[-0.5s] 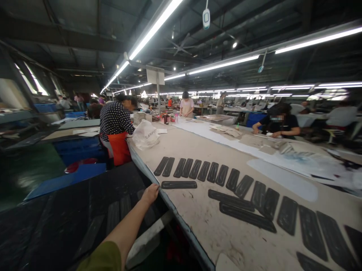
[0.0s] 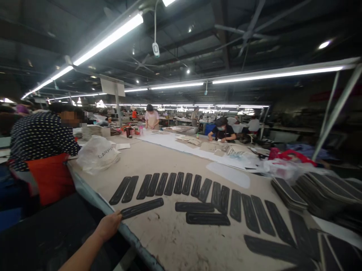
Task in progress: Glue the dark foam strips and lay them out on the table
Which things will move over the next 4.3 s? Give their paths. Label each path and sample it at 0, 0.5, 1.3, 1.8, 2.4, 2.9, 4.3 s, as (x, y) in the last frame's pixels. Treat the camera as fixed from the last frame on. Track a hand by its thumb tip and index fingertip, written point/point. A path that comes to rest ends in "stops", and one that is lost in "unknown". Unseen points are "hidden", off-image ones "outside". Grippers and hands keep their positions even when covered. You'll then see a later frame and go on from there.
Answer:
dark foam strip: (141, 208) (171, 220) outside outside outside outside outside
left hand: (120, 219)/(121, 223) (148, 234)/(148, 236) outside (191, 268)/outside (190, 267)/outside outside outside/(188, 270)

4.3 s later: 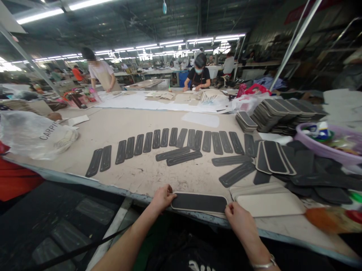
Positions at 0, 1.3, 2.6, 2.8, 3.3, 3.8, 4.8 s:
left hand: (175, 195)/(172, 192) (175, 192)/(173, 193) (175, 194)/(177, 190) (175, 193)/(177, 191) (175, 194)/(177, 191) (175, 193)/(177, 190) (198, 213)/(197, 196)
right hand: (228, 207)/(229, 212) (230, 206)/(229, 210) (202, 196)/(201, 195) (202, 196)/(201, 197) (202, 194)/(202, 199) (192, 207)/(191, 192) (210, 211)/(215, 192)

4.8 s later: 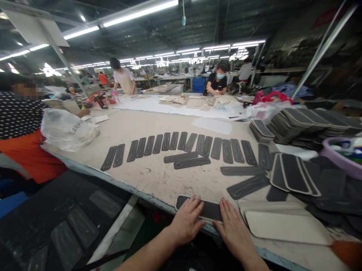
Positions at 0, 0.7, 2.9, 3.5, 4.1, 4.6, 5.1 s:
dark foam strip: (204, 209) (205, 209) (302, 173) stops
beige backing panel: (204, 210) (205, 210) (302, 174) stops
dark foam strip: (192, 163) (192, 163) (192, 163) (191, 162) (185, 158) (198, 193) (200, 207)
beige backing panel: (287, 227) (287, 227) (287, 227) (245, 214) (210, 204) (200, 206) (200, 206)
left hand: (201, 222)/(202, 203) (188, 211)/(191, 197) (174, 170)/(175, 169) (175, 170)/(176, 172) (177, 163)/(177, 165) (174, 181)/(175, 185) (177, 190)/(176, 186)

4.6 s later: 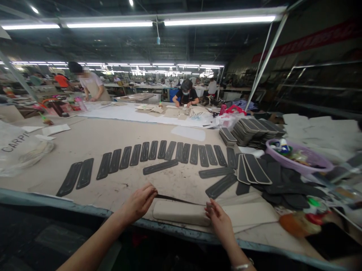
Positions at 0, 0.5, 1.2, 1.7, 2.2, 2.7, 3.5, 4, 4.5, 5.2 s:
dark foam strip: (180, 200) (182, 215) (181, 212) (182, 214) (182, 214) (182, 215) (182, 214) (183, 214) (183, 214) (181, 213)
left hand: (155, 193)/(156, 196) (158, 202)/(157, 197) (159, 200)/(158, 197) (158, 204)/(159, 198) (158, 204)/(159, 195) (157, 205)/(159, 196) (179, 223)/(184, 219) stops
right hand: (208, 206)/(207, 200) (213, 217)/(212, 214) (208, 215)/(209, 216) (208, 217)/(209, 217) (209, 218)/(209, 215) (209, 217)/(209, 215) (208, 217)/(209, 215) (209, 216)/(208, 215) (210, 216)/(208, 215) (192, 229)/(195, 211)

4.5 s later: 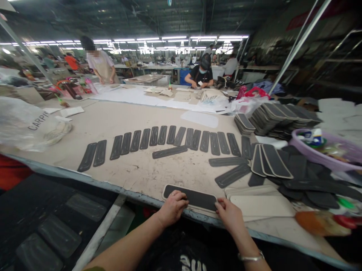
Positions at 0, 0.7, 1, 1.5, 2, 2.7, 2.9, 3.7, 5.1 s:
dark foam strip: (191, 198) (189, 197) (190, 197) (190, 197) (188, 196) (217, 174) (269, 155) (281, 160) (281, 160)
beige backing panel: (191, 199) (188, 198) (189, 198) (190, 197) (188, 197) (217, 175) (269, 156) (281, 161) (281, 161)
left hand: (186, 205)/(191, 204) (185, 205)/(190, 203) (186, 201)/(188, 190) (199, 215)/(194, 192) (174, 201)/(172, 184) (170, 187)/(168, 177) (172, 189)/(170, 179) (174, 189)/(170, 179) (224, 202)/(225, 207)
right hand: (218, 203)/(216, 202) (199, 213)/(203, 197) (196, 216)/(202, 198) (198, 216)/(202, 198) (205, 202)/(206, 191) (235, 176)/(231, 177) (287, 162)/(281, 165) (278, 195)/(275, 185) (240, 212)/(248, 188)

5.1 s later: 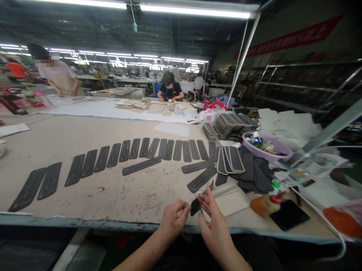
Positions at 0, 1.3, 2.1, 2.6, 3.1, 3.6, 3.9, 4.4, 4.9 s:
dark foam strip: (199, 202) (119, 190) (117, 197) (143, 193) (170, 192) (170, 193) (159, 201) stops
beige backing panel: (229, 203) (224, 207) (152, 202) (157, 203) stops
left hand: (190, 207)/(191, 211) (93, 201)/(97, 194) (100, 207)/(100, 206) (144, 204)/(146, 202) (140, 198)/(139, 194) (145, 196)/(145, 198) (132, 203)/(131, 209) (134, 201)/(132, 208) (136, 202)/(133, 207)
right hand: (202, 213)/(208, 189) (226, 214)/(216, 197) (154, 206)/(152, 197) (153, 210)/(149, 210) (190, 198)/(192, 199) (194, 197)/(197, 198) (187, 195)/(187, 201) (184, 195)/(185, 201) (184, 196)/(186, 203)

